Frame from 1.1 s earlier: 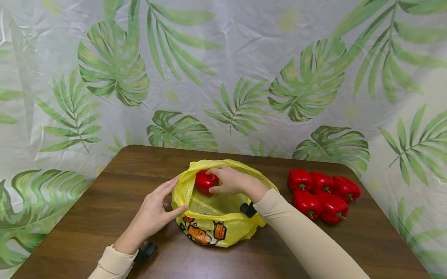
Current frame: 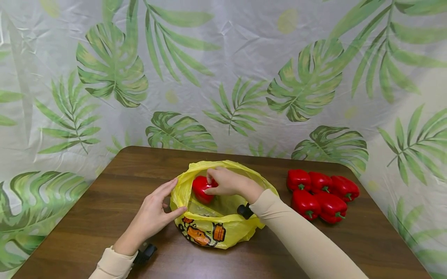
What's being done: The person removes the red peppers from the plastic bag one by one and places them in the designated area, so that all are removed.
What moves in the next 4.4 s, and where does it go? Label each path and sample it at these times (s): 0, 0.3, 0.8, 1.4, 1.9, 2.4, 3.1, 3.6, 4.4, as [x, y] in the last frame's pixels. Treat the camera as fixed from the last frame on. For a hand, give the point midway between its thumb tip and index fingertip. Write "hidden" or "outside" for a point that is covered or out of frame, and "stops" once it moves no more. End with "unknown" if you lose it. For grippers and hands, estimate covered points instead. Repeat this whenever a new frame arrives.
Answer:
red bell pepper: [204, 188] [204, 189] [204, 191] [205, 195] [205, 196] [205, 196] [208, 197] [224, 188] [266, 180]
right hand: [211, 188] [207, 183] [208, 187] [206, 189] [205, 190] [206, 190] [209, 191] [225, 181] [269, 173]

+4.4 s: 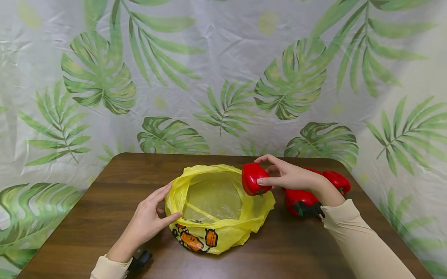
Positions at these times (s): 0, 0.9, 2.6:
red bell pepper: [256, 179] [309, 181] [357, 204]
right hand: [259, 172] [313, 173] [362, 195]

